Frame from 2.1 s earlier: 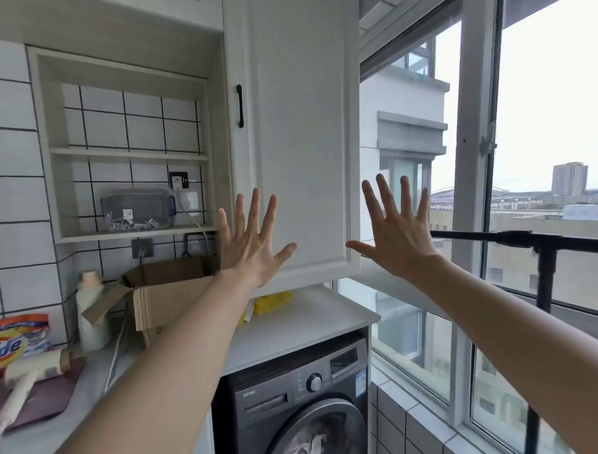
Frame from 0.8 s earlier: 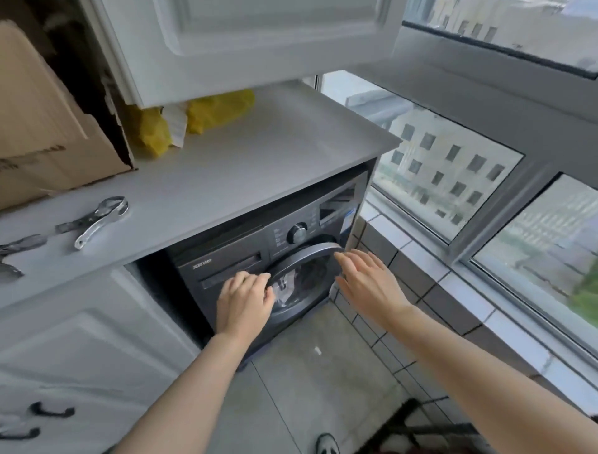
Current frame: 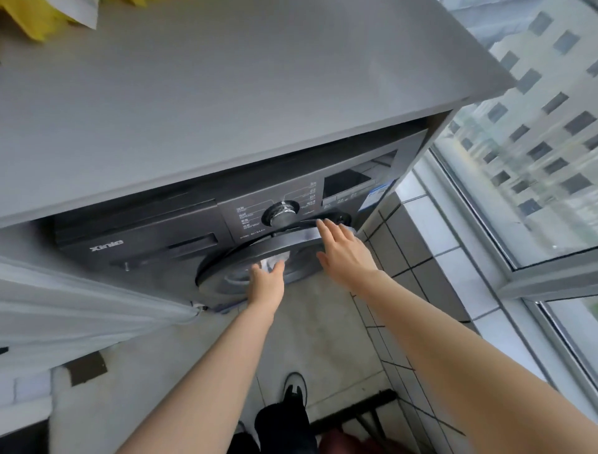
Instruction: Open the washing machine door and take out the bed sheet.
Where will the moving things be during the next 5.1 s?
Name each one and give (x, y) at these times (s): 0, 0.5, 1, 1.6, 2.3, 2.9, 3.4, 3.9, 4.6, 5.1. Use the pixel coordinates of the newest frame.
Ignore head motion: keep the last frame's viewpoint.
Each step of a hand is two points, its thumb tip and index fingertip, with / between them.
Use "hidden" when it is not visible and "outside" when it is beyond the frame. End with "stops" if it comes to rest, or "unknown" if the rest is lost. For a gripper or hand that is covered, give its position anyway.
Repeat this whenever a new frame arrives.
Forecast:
round washing machine door: (264, 267) (276, 266) (270, 305) (242, 363) (195, 362) (165, 372) stops
pale pink bed sheet with navy trim: (276, 260) (276, 260) (276, 260) (276, 260) (276, 260) (276, 260) (276, 260) (264, 233) (260, 243) (267, 260)
left hand: (281, 260)/(267, 268) (290, 249)/(280, 261) (284, 316)/(264, 314) (211, 424)/(204, 396) outside/(106, 446) (209, 361)/(215, 338) (265, 284)/(256, 262) (267, 269)/(266, 247) (269, 282)/(271, 282) (265, 262)/(259, 272)
right hand: (318, 251)/(322, 217) (326, 262)/(318, 235) (324, 326)/(316, 315) (239, 441)/(240, 427) outside/(138, 442) (276, 360)/(274, 351) (291, 261)/(297, 246) (275, 240)/(295, 218) (268, 270)/(275, 250) (279, 316)/(276, 295)

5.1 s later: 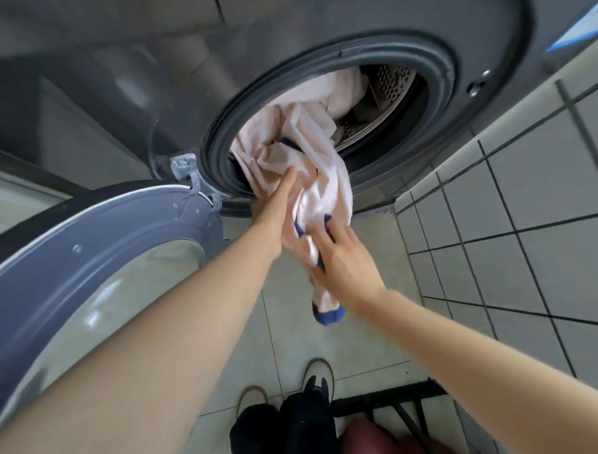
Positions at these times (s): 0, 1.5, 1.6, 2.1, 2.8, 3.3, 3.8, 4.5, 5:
pale pink bed sheet with navy trim: (304, 168) (286, 263) (284, 263) (282, 299) (271, 336) (284, 342) (272, 351) (243, 368) (251, 374)
left hand: (302, 165)/(288, 191) (310, 314)/(278, 295) (286, 324)/(252, 292) (261, 417)/(269, 377) outside outside outside/(190, 378) outside outside
right hand: (315, 267)/(314, 232) (282, 447)/(258, 372) outside/(253, 412) (319, 356)/(258, 262) (298, 369)/(263, 324) (331, 337)/(311, 310) (303, 373)/(278, 348) outside/(234, 394) (312, 404)/(248, 347)

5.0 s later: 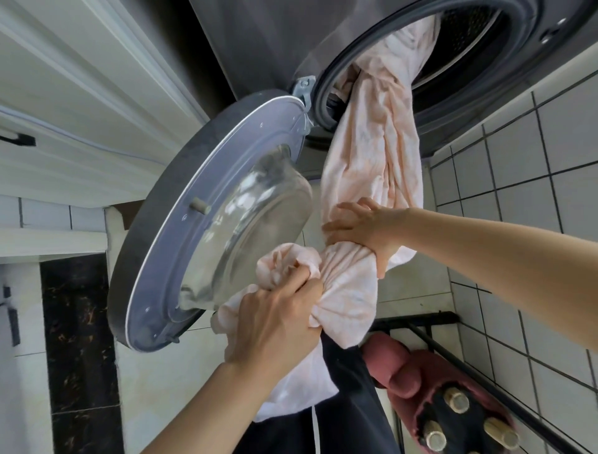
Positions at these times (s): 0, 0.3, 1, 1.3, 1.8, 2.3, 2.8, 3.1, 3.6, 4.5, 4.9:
pale pink bed sheet with navy trim: (353, 239) (351, 247) (368, 238) (370, 228) (344, 239) (326, 248) (349, 244) (348, 245) (348, 229) (334, 248) (333, 246)
left hand: (299, 315)/(306, 303) (283, 310)/(295, 279) (363, 321)/(330, 231) (356, 294)/(343, 248) (303, 307)/(304, 275) (290, 319)/(289, 289) (294, 315)/(286, 244) (310, 303)/(310, 242) (333, 271)/(321, 245) (301, 291)/(305, 278) (295, 284)/(288, 267)
right hand: (379, 278)/(327, 241) (358, 269)/(359, 259) (377, 274)/(363, 254) (373, 284)/(356, 254) (359, 327)/(324, 229) (355, 274)/(309, 230) (396, 199)/(396, 184) (390, 240)/(369, 211) (337, 265)/(337, 230) (380, 218)/(347, 203) (381, 201)/(385, 196)

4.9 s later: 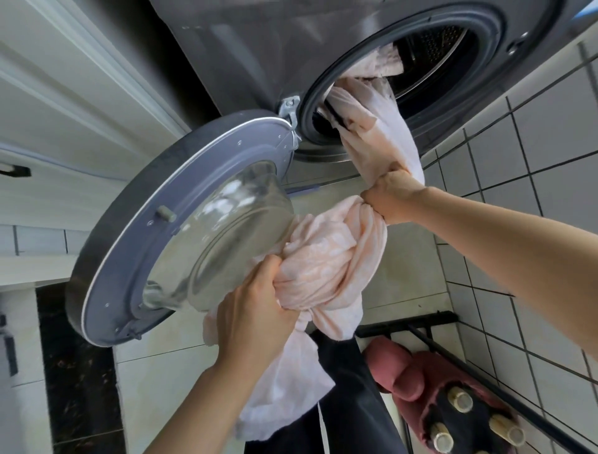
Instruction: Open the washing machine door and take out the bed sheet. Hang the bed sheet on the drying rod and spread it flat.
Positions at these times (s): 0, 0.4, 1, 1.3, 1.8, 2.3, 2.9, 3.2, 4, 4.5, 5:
pale pink bed sheet with navy trim: (327, 257) (325, 276) (257, 344) (232, 378) outside (155, 331) (164, 244) (123, 222) hidden hidden hidden
left hand: (292, 298)/(283, 282) (270, 327)/(243, 302) (90, 431)/(11, 233) unknown
right hand: (371, 210)/(374, 205) (413, 238)/(398, 216) (485, 209)/(451, 131) outside/(517, 8) unknown

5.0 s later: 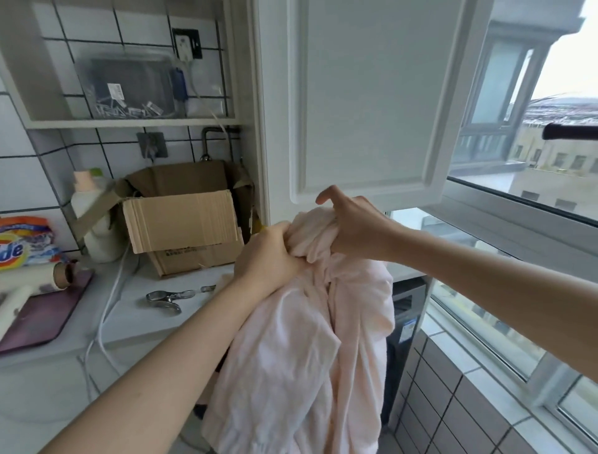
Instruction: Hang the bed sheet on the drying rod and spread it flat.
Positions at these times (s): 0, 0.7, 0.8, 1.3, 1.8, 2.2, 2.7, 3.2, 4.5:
pale pink bed sheet with navy trim: (308, 328) (332, 305) (339, 303) (361, 253) (414, 198) (445, 168) (486, 169) (578, 206) outside
left hand: (324, 258)/(302, 242) (327, 216)/(330, 220) (332, 210)/(335, 215) (359, 194)/(340, 173) (399, 143)/(424, 75) (441, 101)/(475, 39) (517, 43)/outside outside outside
right hand: (336, 235)/(318, 200) (354, 290)/(362, 225) (351, 289)/(366, 231) (422, 156)/(415, 129) (477, 66)/(460, 68) (532, 47)/(509, 37) outside outside outside

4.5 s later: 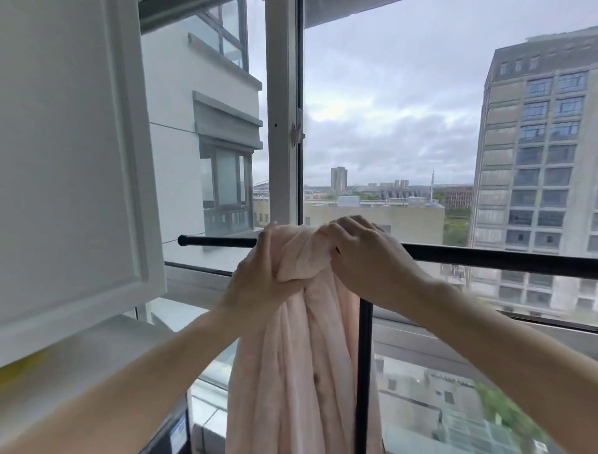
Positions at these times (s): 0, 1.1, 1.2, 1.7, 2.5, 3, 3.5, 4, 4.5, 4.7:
pale pink bed sheet with navy trim: (301, 332) (249, 332) (249, 337) (238, 342) (244, 347) (244, 330) (251, 325) (251, 329) (256, 329) (269, 333)
left hand: (312, 275)/(281, 218) (222, 243)/(225, 257) (230, 246)/(234, 261) (207, 223)/(196, 233) (210, 238)/(215, 233) (249, 240)/(252, 230) (240, 240)/(243, 244) (239, 231)/(230, 241) (282, 239)/(271, 240) (325, 268)/(286, 227)
right hand: (334, 245)/(322, 233) (304, 269)/(300, 254) (310, 267)/(316, 266) (320, 224)/(323, 223) (311, 267)/(309, 279) (287, 203)/(279, 223) (305, 246)/(290, 233) (311, 205)/(312, 209) (304, 217)/(319, 247) (271, 198)/(279, 215)

